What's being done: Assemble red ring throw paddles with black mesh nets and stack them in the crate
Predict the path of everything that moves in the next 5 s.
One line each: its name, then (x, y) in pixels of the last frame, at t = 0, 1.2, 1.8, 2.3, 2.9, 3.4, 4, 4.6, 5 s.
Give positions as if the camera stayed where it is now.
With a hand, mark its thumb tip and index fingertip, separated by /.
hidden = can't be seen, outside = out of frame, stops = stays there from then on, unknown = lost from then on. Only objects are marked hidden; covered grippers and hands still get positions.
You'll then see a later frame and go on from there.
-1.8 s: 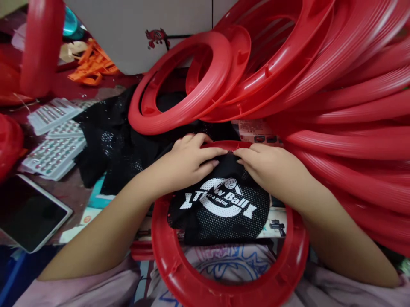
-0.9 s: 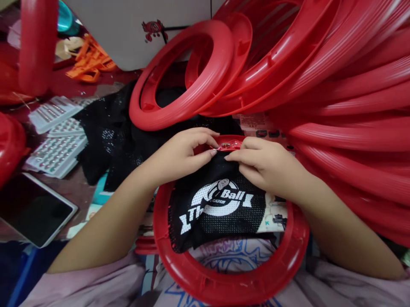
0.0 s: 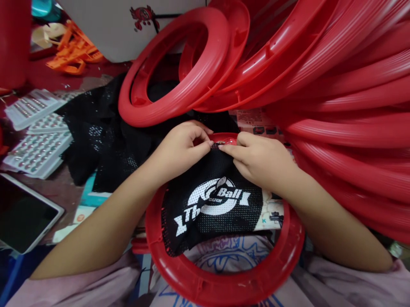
red plastic paddle ring: (225, 222) (226, 219) (225, 217) (226, 220) (222, 211) (229, 219) stops
black mesh net with Throw Ball logo: (213, 198) (216, 199) (216, 199) (216, 200) (207, 203) (211, 207) (212, 207) (216, 207) (216, 209)
left hand: (211, 143)/(208, 149) (216, 157)/(230, 146) (214, 156)/(228, 145) (212, 151)/(225, 142) (198, 152)/(188, 141) (212, 143)/(216, 146) (216, 144)/(211, 148) (216, 139)/(210, 146) (216, 142)/(212, 149)
right hand: (231, 154)/(222, 150) (247, 146)/(236, 148) (245, 145)/(235, 147) (249, 147)/(237, 148) (237, 168)/(237, 171) (237, 167)/(223, 168) (236, 157)/(221, 156) (234, 154)/(226, 150) (241, 158)/(231, 154)

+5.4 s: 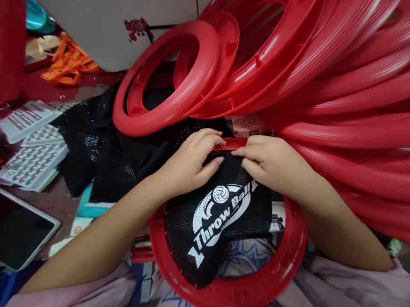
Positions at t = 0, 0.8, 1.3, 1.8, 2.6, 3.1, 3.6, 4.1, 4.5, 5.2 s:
red plastic paddle ring: (228, 225) (227, 223) (216, 221) (221, 218) (222, 224) (224, 224) (225, 223) (227, 225) (227, 221) (218, 227)
black mesh net with Throw Ball logo: (219, 214) (219, 213) (208, 215) (212, 214) (214, 221) (216, 220) (217, 220) (218, 219) (218, 218) (211, 225)
left hand: (220, 158)/(225, 147) (218, 159)/(228, 153) (194, 157)/(200, 146) (204, 152)/(207, 141) (211, 150)/(205, 153) (208, 145)/(203, 151) (208, 148)/(204, 152) (211, 148)/(209, 152) (217, 149)/(230, 139) (215, 157)/(214, 157)
right hand: (244, 157)/(232, 158) (244, 155)/(235, 157) (236, 180)/(238, 180) (236, 172)/(240, 178) (235, 169)/(219, 172) (234, 168)/(222, 168) (243, 163)/(227, 163) (244, 169)/(239, 174) (238, 161)/(231, 160) (233, 161)/(222, 159)

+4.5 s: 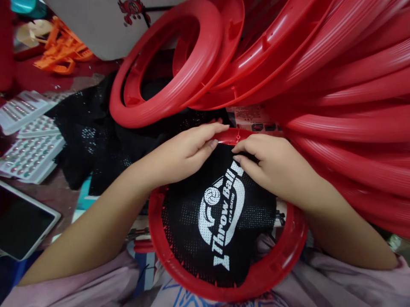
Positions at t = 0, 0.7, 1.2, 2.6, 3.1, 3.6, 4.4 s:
red plastic paddle ring: (227, 216) (219, 222) (220, 222) (218, 221) (221, 216) (220, 221) (220, 217)
black mesh net with Throw Ball logo: (219, 213) (212, 220) (213, 220) (212, 218) (217, 214) (215, 220) (217, 216)
left hand: (218, 142)/(232, 132) (216, 150)/(215, 150) (214, 142)/(211, 147) (217, 154)/(228, 148) (199, 145)/(195, 131) (216, 152)/(218, 149) (212, 142)/(208, 146)
right hand: (240, 155)/(232, 155) (235, 155)/(224, 152) (236, 154)/(225, 148) (247, 146)/(238, 141) (237, 169)/(241, 168) (247, 164)/(229, 163) (234, 155)/(224, 152)

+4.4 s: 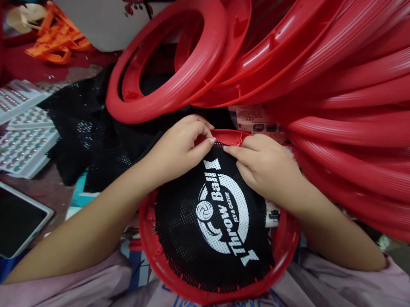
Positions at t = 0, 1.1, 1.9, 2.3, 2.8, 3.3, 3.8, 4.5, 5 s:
red plastic paddle ring: (219, 217) (221, 218) (220, 218) (220, 219) (213, 218) (220, 212) (226, 219) stops
black mesh net with Throw Ball logo: (217, 215) (219, 215) (219, 215) (219, 215) (218, 213) (223, 208) (228, 217) (229, 213) (230, 212)
left hand: (213, 140)/(209, 144) (218, 152)/(228, 136) (223, 158)/(230, 143) (222, 157)/(229, 144) (197, 146)/(197, 127) (212, 145)/(214, 139) (217, 157)/(209, 154) (212, 140)/(204, 145) (211, 142)/(206, 147)
right hand: (235, 155)/(225, 151) (246, 141)/(234, 143) (244, 141)/(234, 142) (241, 144)/(235, 146) (241, 167)/(242, 169) (245, 162)/(239, 162) (248, 164)/(226, 168) (237, 156)/(222, 147) (245, 151)/(230, 148)

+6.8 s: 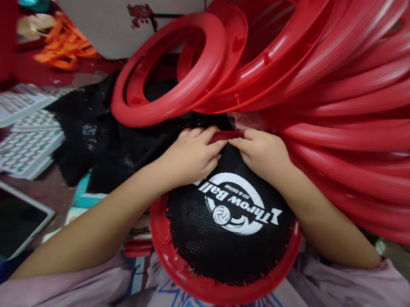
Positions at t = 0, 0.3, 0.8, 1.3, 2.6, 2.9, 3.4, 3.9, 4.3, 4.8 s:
red plastic paddle ring: (225, 217) (237, 208) (228, 190) (246, 222) (233, 219) (227, 223) (226, 226) (224, 224) stops
black mesh net with Throw Ball logo: (230, 211) (239, 202) (227, 186) (245, 214) (234, 214) (229, 219) (228, 225) (226, 221) stops
left hand: (223, 156)/(229, 144) (224, 158)/(232, 146) (224, 161)/(232, 147) (223, 160)/(231, 147) (221, 160)/(226, 146) (222, 151)/(221, 135) (227, 157)/(226, 158) (227, 151)/(221, 158) (224, 152)/(225, 154) (226, 154)/(228, 149)

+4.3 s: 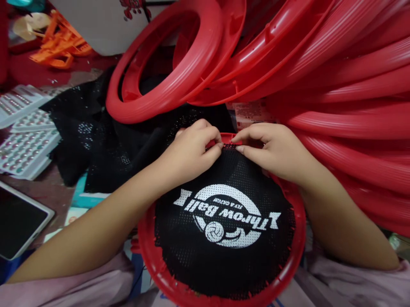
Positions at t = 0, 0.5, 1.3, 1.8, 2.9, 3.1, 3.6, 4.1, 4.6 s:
red plastic paddle ring: (222, 222) (219, 222) (213, 215) (220, 218) (224, 215) (225, 215) (225, 216) (224, 217) (222, 217)
black mesh net with Throw Ball logo: (224, 218) (223, 218) (218, 208) (224, 214) stops
left hand: (218, 145)/(220, 148) (220, 147)/(223, 142) (201, 144)/(198, 127) (222, 144)/(222, 147) (216, 136)/(211, 140) (215, 135)/(211, 140) (215, 136)/(213, 137) (225, 155)/(235, 141) (226, 156)/(230, 142)
right hand: (241, 147)/(230, 146) (245, 145)/(240, 135) (243, 155)/(249, 164) (244, 158)/(247, 164) (244, 147)/(227, 145) (241, 147)/(225, 145) (245, 146)/(234, 140) (246, 139)/(242, 143) (242, 138)/(240, 141)

